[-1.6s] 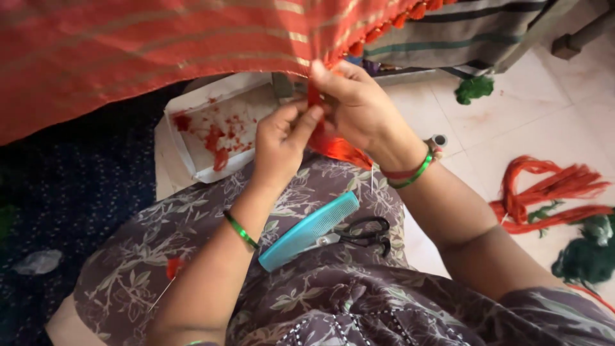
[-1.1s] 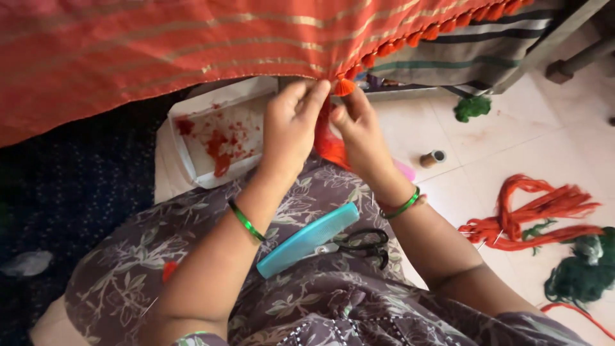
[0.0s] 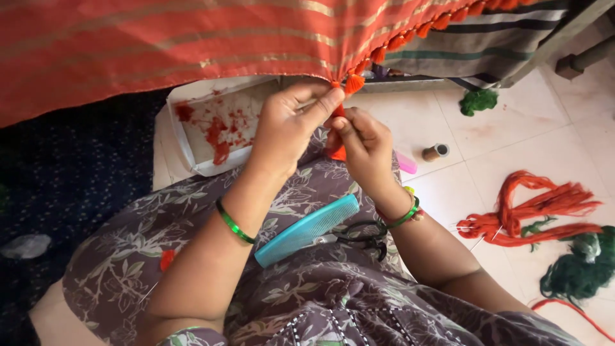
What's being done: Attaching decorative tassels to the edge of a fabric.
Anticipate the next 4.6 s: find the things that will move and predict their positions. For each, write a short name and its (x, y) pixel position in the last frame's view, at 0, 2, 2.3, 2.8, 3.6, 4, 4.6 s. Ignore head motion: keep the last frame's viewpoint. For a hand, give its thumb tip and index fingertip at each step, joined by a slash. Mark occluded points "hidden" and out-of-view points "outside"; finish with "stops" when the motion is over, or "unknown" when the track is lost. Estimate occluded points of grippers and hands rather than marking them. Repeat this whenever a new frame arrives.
red gold-striped fabric: (192, 43) (198, 52) (189, 58) (181, 59) (199, 50) (188, 53) (185, 53)
red thread bundle with needle: (337, 139) (338, 132) (333, 145) (327, 148) (336, 148) (326, 148) (321, 146)
left hand: (332, 94)/(338, 99) (327, 77)/(321, 77) (329, 90)/(335, 95) (322, 90)/(328, 99) (321, 92)/(326, 97) (315, 88)/(323, 96) (314, 88)/(318, 96)

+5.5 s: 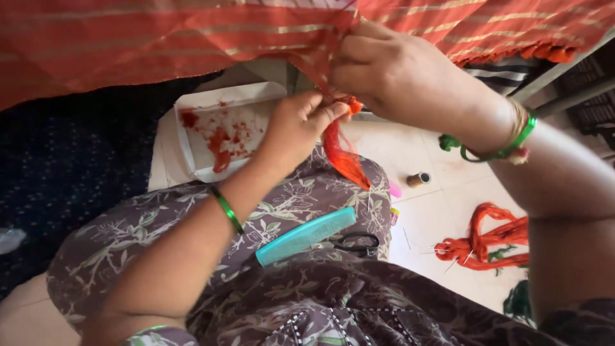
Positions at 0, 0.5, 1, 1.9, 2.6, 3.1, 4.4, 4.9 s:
red gold-striped fabric: (231, 34) (215, 59) (236, 48) (209, 36) (226, 33) (235, 36) (251, 37) (251, 37)
red thread bundle with needle: (338, 156) (339, 170) (324, 149) (329, 122) (331, 136) (331, 131) (342, 122) (342, 122)
left hand: (343, 109)/(345, 109) (348, 108)/(344, 98) (340, 112)/(343, 111) (345, 108)/(341, 104) (338, 113)/(336, 110) (343, 112)/(340, 108) (320, 99)/(318, 109) (323, 101)/(319, 106)
right hand: (351, 92)/(340, 84) (354, 82)/(333, 72) (359, 117)/(360, 106) (350, 84)/(331, 76) (362, 96)/(345, 91) (373, 85)/(371, 78) (354, 106)/(356, 111) (352, 105)/(355, 111)

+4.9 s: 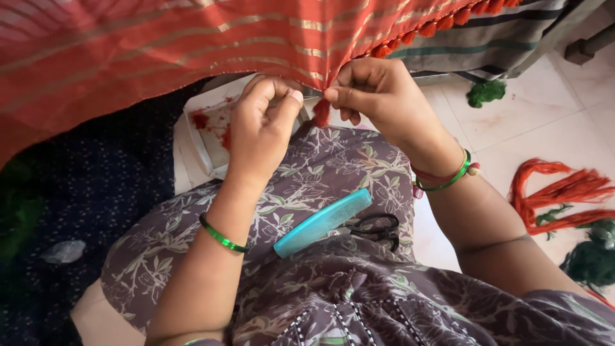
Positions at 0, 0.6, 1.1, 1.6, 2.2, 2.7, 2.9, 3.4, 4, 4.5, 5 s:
left hand: (298, 94)/(296, 100) (312, 95)/(308, 81) (318, 105)/(312, 108) (326, 106)/(322, 101) (313, 100)/(312, 100) (316, 105)/(315, 106) (317, 106)/(314, 106) (331, 116)/(325, 115) (329, 93)/(340, 70) (304, 94)/(296, 93) (307, 93)/(298, 95)
right hand: (329, 94)/(334, 99) (329, 95)/(343, 99) (324, 95)/(330, 91) (347, 104)/(338, 98) (327, 99)/(315, 83) (328, 106)/(327, 95) (342, 96)/(342, 85) (337, 72)/(346, 64) (341, 101)/(342, 94) (338, 94)/(332, 87) (346, 100)/(337, 90)

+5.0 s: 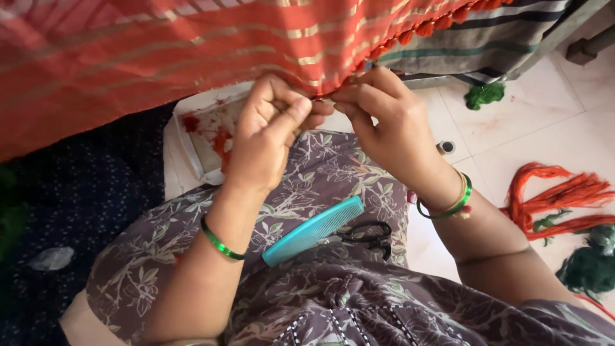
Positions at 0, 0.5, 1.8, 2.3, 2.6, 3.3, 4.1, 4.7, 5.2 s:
red gold-striped fabric: (192, 48) (187, 52) (187, 49) (187, 49) (187, 49) (182, 68) (176, 58) (161, 70) (188, 58)
red thread bundle with needle: (315, 118) (315, 118) (315, 118) (315, 118) (315, 118) (307, 101) (296, 91) (279, 106) (283, 110)
black-handled scissors: (356, 237) (356, 237) (356, 237) (356, 237) (356, 237) (356, 237) (397, 242) (371, 150) (427, 114)
left hand: (304, 97)/(296, 99) (321, 109)/(319, 100) (307, 106)/(302, 106) (322, 109)/(320, 108) (294, 95)/(288, 104) (312, 117)/(310, 115) (287, 104)/(283, 103) (271, 117)/(268, 119) (292, 71)/(296, 68)
right hand: (344, 104)/(335, 94) (332, 96)/(326, 83) (325, 104)/(309, 90) (343, 113)/(338, 101) (346, 95)/(354, 95) (336, 149)/(328, 147) (430, 262)/(415, 248) (413, 204)/(410, 190) (458, 175)/(471, 141)

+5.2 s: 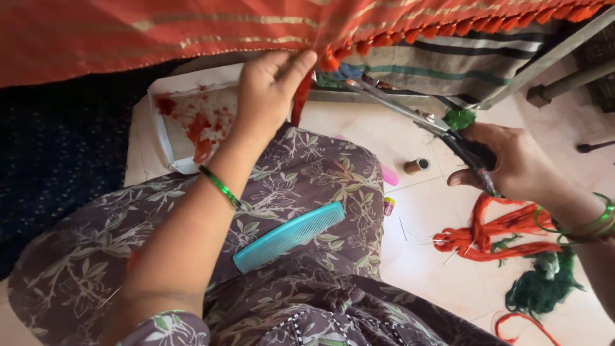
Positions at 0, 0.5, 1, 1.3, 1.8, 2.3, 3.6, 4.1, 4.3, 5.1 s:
red gold-striped fabric: (211, 27) (209, 21) (209, 22) (205, 14) (205, 14) (205, 14) (205, 14) (193, 37) (202, 30) (209, 45)
red thread bundle with needle: (301, 96) (313, 87) (317, 90) (312, 91) (283, 172) (255, 210) (413, 124) (394, 149) (355, 146) (329, 143)
black-handled scissors: (430, 123) (392, 85) (385, 86) (387, 87) (345, 226) (340, 233) stops
left hand: (314, 60)/(316, 58) (308, 81)/(316, 85) (311, 82)/(317, 81) (310, 80)/(318, 82) (275, 211)/(286, 215) (214, 258)/(230, 258) (259, 144)/(262, 132) (339, 76)/(351, 78) (333, 80)/(348, 83) (318, 124)/(320, 115)
right hand: (449, 184)/(463, 154) (422, 145)/(443, 103) (408, 145)/(430, 104) (415, 135)/(443, 112) (380, 243)/(367, 221) (298, 148)/(297, 144) (501, 82)/(492, 71) (363, 140)/(366, 135) (356, 127)/(360, 123) (345, 126)/(335, 121)

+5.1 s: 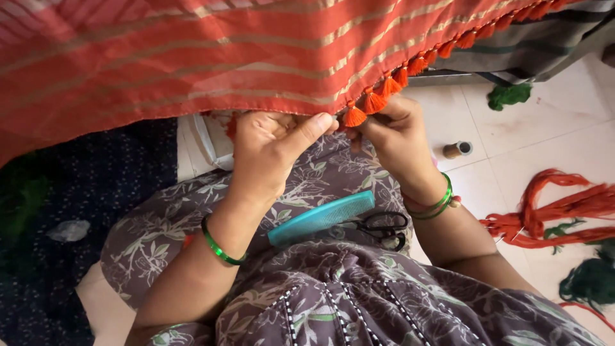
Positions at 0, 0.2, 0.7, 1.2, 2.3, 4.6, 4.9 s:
red thread bundle with needle: (341, 139) (335, 138) (320, 138) (316, 145) (313, 141) hidden hidden
left hand: (325, 121)/(327, 111) (323, 122)/(328, 112) (317, 117)/(332, 129) (305, 115)/(329, 130) (322, 106)/(339, 114) (337, 155)/(336, 154) (375, 183)/(382, 168)
right hand: (360, 119)/(347, 115) (355, 115)/(345, 115) (332, 128)/(334, 116) (332, 133)/(330, 123) (338, 113)/(347, 110) unknown

